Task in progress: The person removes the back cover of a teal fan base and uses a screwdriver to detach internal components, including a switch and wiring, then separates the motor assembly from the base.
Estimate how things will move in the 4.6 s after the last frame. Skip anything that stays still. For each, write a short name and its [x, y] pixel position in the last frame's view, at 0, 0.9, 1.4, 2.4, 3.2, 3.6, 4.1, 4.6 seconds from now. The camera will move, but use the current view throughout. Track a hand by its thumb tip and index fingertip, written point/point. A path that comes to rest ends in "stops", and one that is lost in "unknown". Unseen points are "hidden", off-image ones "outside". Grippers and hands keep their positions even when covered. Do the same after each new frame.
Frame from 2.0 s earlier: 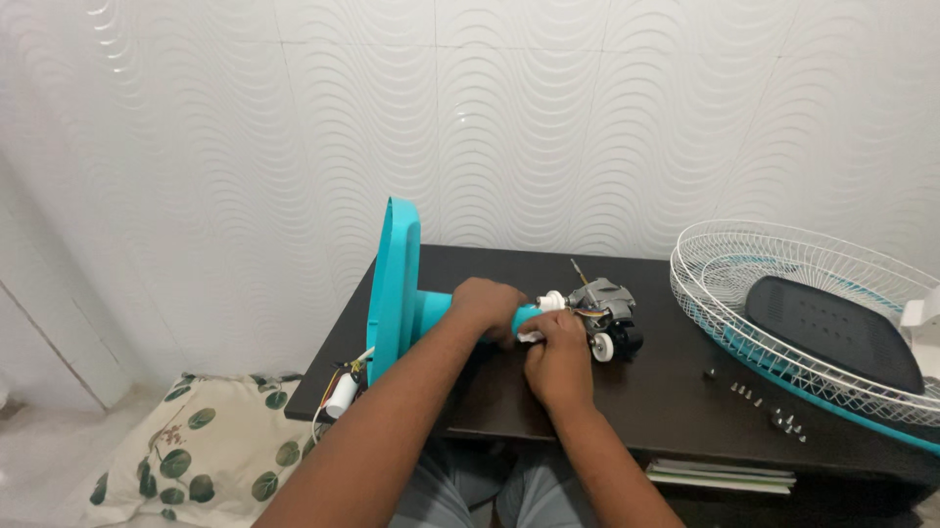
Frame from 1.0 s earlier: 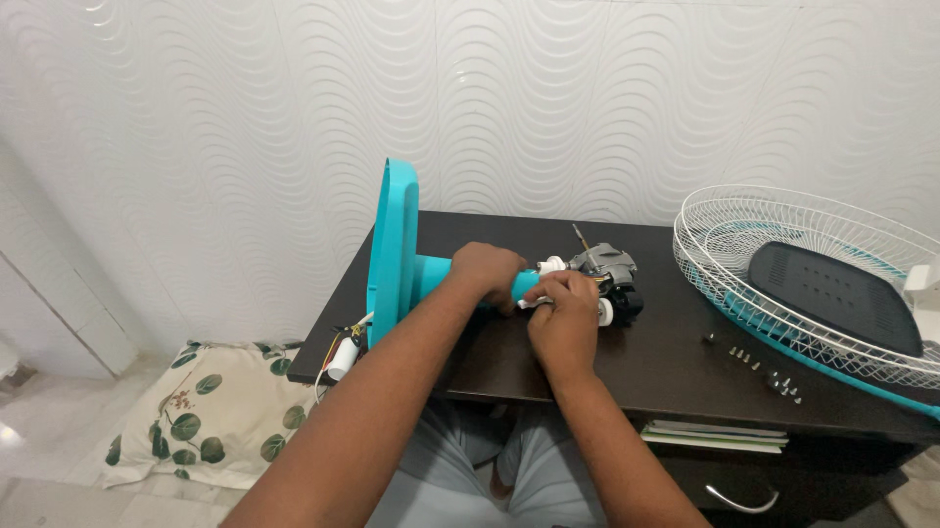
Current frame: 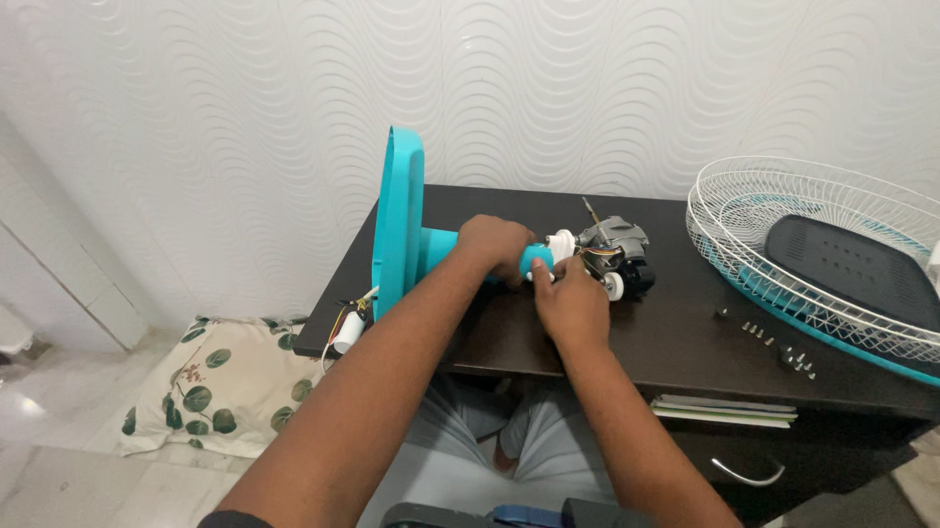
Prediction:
teal fan base with motor: [436, 248] [433, 250] [431, 250] [429, 249] [420, 236] [421, 221] [427, 226] [404, 254]
white wing bolt: [533, 274] [708, 265] [684, 296] [688, 275] stops
yellow screwdriver: hidden hidden hidden hidden [650, 278] [647, 262] [640, 220] [638, 219]
left hand: [509, 287]/[531, 246] [512, 294]/[530, 249] [515, 292]/[533, 244] [512, 293]/[534, 243] [523, 278]/[527, 237] [522, 257]/[525, 218] [526, 254]/[526, 219] [506, 273]/[503, 246]
right hand: [539, 266]/[556, 268] [700, 270]/[714, 268] [679, 302]/[691, 310] [633, 313]/[647, 318] [627, 335]/[657, 303] [637, 283]/[643, 274] [651, 227]/[650, 220] [638, 214]/[643, 222]

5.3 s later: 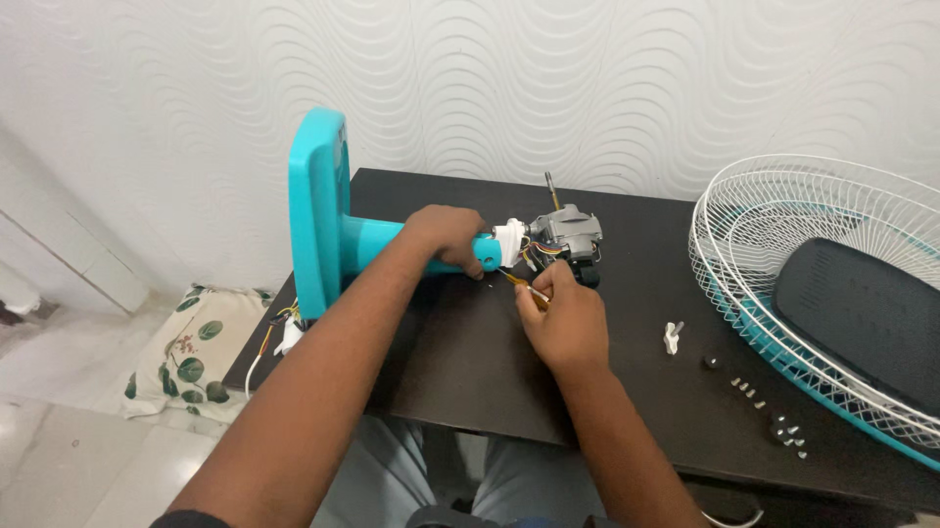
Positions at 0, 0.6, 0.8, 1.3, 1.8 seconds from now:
right hand: [520, 286]/[542, 288] [526, 284]/[526, 277] [521, 286]/[520, 274] [517, 289]/[517, 284] [517, 281]/[523, 291]

